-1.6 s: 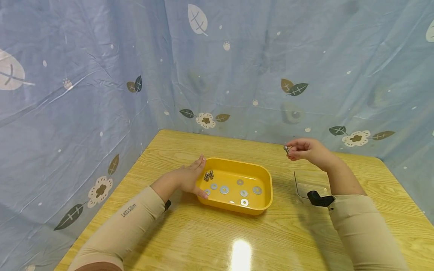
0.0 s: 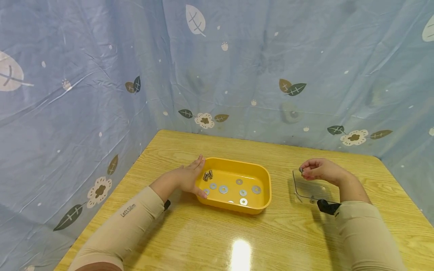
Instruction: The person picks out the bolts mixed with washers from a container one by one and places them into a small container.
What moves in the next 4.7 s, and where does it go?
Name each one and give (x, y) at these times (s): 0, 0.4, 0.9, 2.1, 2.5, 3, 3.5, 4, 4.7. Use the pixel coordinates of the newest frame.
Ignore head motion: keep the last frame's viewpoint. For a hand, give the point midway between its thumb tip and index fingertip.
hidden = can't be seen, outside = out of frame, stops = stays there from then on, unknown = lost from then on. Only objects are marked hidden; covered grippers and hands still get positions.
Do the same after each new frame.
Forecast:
right hand: (304, 172) (304, 171) (305, 168) (273, 151) (252, 149) (228, 156) (215, 162) (211, 166) (213, 174)

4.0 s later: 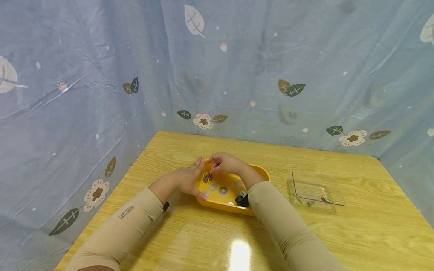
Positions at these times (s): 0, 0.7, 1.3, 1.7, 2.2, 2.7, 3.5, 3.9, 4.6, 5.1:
small metal bolt: hidden hidden hidden hidden (211, 177) (211, 177) (216, 169) (224, 164) (255, 154) (283, 154)
right hand: (210, 168) (212, 175) (213, 177) (212, 179) (213, 179) (213, 182) (217, 172) (226, 166) (256, 155) (285, 156)

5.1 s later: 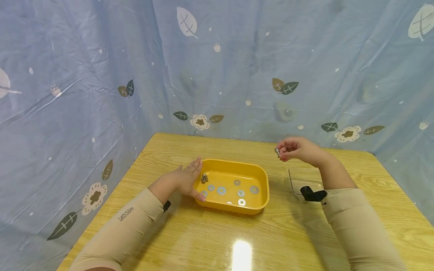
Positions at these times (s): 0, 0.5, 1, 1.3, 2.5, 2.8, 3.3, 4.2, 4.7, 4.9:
small metal bolt: (277, 152) (298, 158) (302, 168) (302, 173) (294, 181) stops
right hand: (281, 154) (301, 161) (305, 171) (305, 175) (305, 172) (301, 167) (285, 157) (239, 155) (226, 158) (220, 162)

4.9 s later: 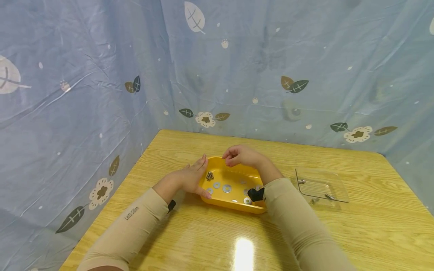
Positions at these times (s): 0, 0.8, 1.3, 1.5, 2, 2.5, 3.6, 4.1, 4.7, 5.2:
small metal bolt: hidden hidden hidden hidden hidden (212, 176) (217, 173) (220, 168) (240, 161) (261, 157)
right hand: (226, 161) (215, 175) (212, 177) (212, 178) (212, 178) (213, 178) (218, 177) (223, 171) (241, 162) (263, 159)

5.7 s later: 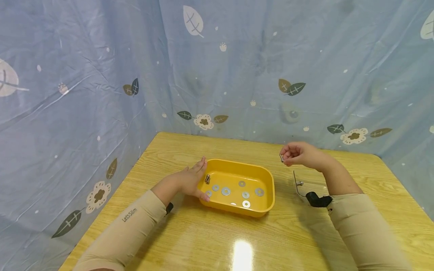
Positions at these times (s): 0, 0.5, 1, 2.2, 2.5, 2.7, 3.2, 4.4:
small metal bolt: (281, 158) (298, 164) (305, 171) (315, 202) stops
right hand: (285, 160) (301, 166) (307, 173) (309, 173) (305, 165) (299, 158) (270, 148) (218, 163)

